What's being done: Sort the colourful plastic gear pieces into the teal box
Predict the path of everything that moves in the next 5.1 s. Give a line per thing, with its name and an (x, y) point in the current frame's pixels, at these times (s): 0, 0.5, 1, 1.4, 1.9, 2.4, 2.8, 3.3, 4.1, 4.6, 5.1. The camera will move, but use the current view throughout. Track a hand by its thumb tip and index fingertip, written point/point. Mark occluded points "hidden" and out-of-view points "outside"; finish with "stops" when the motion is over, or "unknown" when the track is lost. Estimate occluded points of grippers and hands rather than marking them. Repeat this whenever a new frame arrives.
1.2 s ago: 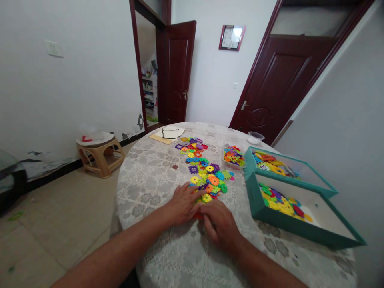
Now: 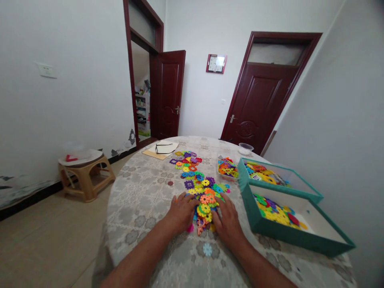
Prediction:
left hand: (194, 212)/(201, 204) (201, 222)/(204, 208) (197, 213)/(201, 201) (202, 223)/(202, 203) (196, 217)/(201, 205) (196, 216)/(196, 202) (189, 215)/(192, 206) (190, 211)/(193, 205) (179, 210)/(181, 207) (181, 215)/(183, 214) (178, 218)/(182, 218)
right hand: (216, 212)/(215, 200) (207, 210)/(206, 199) (204, 220)/(200, 209) (207, 212)/(203, 206) (211, 206)/(206, 200) (225, 210)/(224, 207) (219, 217)/(221, 216) (227, 203)/(225, 203) (230, 207)/(227, 202) (218, 214)/(219, 215) (213, 210)/(211, 198)

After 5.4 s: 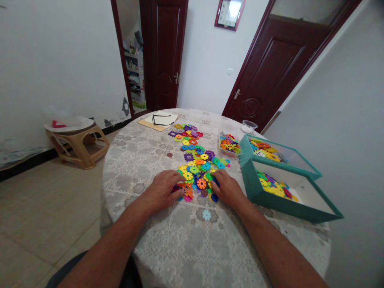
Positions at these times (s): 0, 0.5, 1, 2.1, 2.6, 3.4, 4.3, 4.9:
green plastic gear: hidden (228, 174) (263, 170) hidden hidden hidden hidden hidden
orange open-frame plastic piece: (187, 190) (187, 190) (184, 190) (189, 187) (190, 191) (229, 140) hidden hidden
yellow open-frame plastic piece: hidden hidden hidden (182, 196) hidden hidden (192, 187) (268, 144)
left hand: (182, 190)/(186, 183) (181, 188)/(183, 188) (177, 186)/(179, 185) (170, 183)/(174, 183) (190, 195)/(192, 197) (182, 197)/(185, 190) (187, 195)/(199, 177) (171, 185)/(175, 174)
right hand: (212, 181)/(210, 176) (225, 174)/(225, 177) (267, 169)/(268, 168) (200, 191)/(196, 194) (197, 194)/(196, 196) (227, 140)/(226, 136) (198, 188)/(194, 180) (268, 146)/(268, 140)

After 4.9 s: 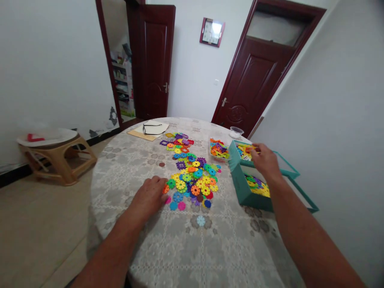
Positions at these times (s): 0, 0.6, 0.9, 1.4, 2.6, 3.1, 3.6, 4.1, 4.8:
orange plastic gear: (166, 190) (167, 186) (167, 184) (168, 181) (186, 189) (194, 189) (256, 171) hidden hidden
yellow plastic gear: (205, 190) (203, 189) (203, 187) (202, 183) (200, 189) (201, 191) (261, 171) hidden hidden
red plastic gear: (209, 195) (209, 195) (209, 195) (209, 195) (209, 195) (209, 195) (209, 195) (209, 194) (210, 186)
left hand: (164, 195)/(168, 184) (170, 192)/(172, 186) (169, 190)/(171, 190) (168, 184)/(170, 183) (188, 188)/(188, 186) (191, 185)/(191, 195) (164, 201)/(167, 193) (172, 194)/(175, 187) (177, 189)/(179, 190)
right hand: (252, 151)/(252, 145) (201, 194)/(198, 183) (203, 191)/(200, 188) (208, 192)/(205, 193) (200, 187)/(199, 193) (200, 188)/(199, 190) (257, 170)/(259, 166) (212, 192)/(208, 190) (212, 186)/(211, 189)

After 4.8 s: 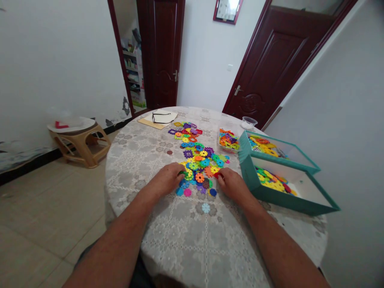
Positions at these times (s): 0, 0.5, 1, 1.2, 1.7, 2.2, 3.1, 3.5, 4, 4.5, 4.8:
red plastic gear: (217, 175) (204, 179) (202, 183) (209, 180) (210, 175) (206, 177) hidden hidden hidden hidden hidden
green plastic gear: (183, 173) hidden hidden hidden (193, 175) (201, 181) hidden hidden hidden hidden hidden
bright green plastic gear: hidden hidden hidden hidden (194, 187) (194, 187) (202, 175) (207, 181) (269, 163) hidden hidden
purple square plastic piece: hidden hidden hidden hidden hidden (201, 172) (201, 172) (201, 172) (201, 172) (198, 176) (200, 181)
left hand: (183, 176)/(186, 177) (185, 178)/(189, 171) (189, 182)/(192, 173) (187, 182)/(191, 177) (192, 175)/(195, 172) (201, 184)/(203, 168) (198, 175)/(196, 168) (204, 183)/(204, 176) (180, 179)/(185, 173) (173, 178)/(178, 170) (179, 176)/(184, 166)
right hand: (219, 176)/(218, 178) (203, 181)/(200, 176) (205, 185)/(202, 186) (209, 183)/(208, 184) (206, 180)/(206, 178) (202, 180)/(204, 180) (259, 162)/(254, 159) (209, 183)/(203, 178) (265, 162)/(262, 157) (204, 180)/(198, 173) (203, 184)/(200, 179)

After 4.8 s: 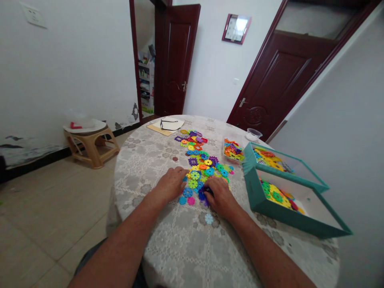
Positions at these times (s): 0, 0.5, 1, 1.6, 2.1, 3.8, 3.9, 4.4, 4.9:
purple square plastic piece: (205, 190) (210, 186) (216, 185) (216, 181) (247, 169) hidden hidden hidden hidden
yellow square plastic piece: hidden (189, 174) (194, 186) (187, 176) (192, 177) hidden hidden hidden hidden
orange plastic gear: hidden hidden hidden hidden (219, 179) (219, 179) (219, 179) (215, 181) (211, 188)
left hand: (184, 183)/(189, 173) (185, 181)/(193, 170) (194, 192)/(201, 183) (181, 174)/(185, 170) (187, 176)/(187, 175) (182, 196)/(186, 190) (181, 199)/(186, 191) (181, 195)/(186, 190) (182, 195)/(185, 191)
right hand: (207, 193)/(204, 188) (210, 189)/(205, 186) (216, 186)/(211, 184) (218, 184)/(213, 181) (248, 171)/(246, 166) unknown

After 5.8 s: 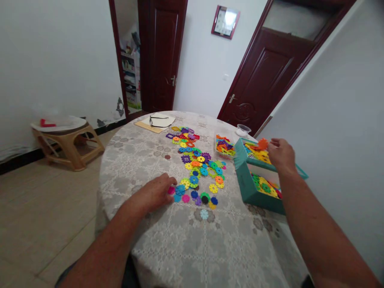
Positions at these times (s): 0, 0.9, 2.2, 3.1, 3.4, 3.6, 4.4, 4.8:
lime green plastic gear: (194, 182) (194, 181) (194, 181) (258, 178) hidden hidden hidden hidden
left hand: (171, 198)/(178, 188) (181, 192)/(182, 186) (188, 183)/(187, 183) (173, 194)/(174, 192) (174, 194)/(176, 193) (176, 195)/(177, 192) (183, 201)/(186, 199) (184, 201)/(186, 198)
right hand: (269, 145)/(269, 141) (194, 186)/(192, 179) (194, 186)/(192, 178) (262, 172)/(263, 167) (230, 192)/(226, 192) (220, 201)/(218, 201) (207, 204)/(203, 200) (207, 205)/(200, 195)

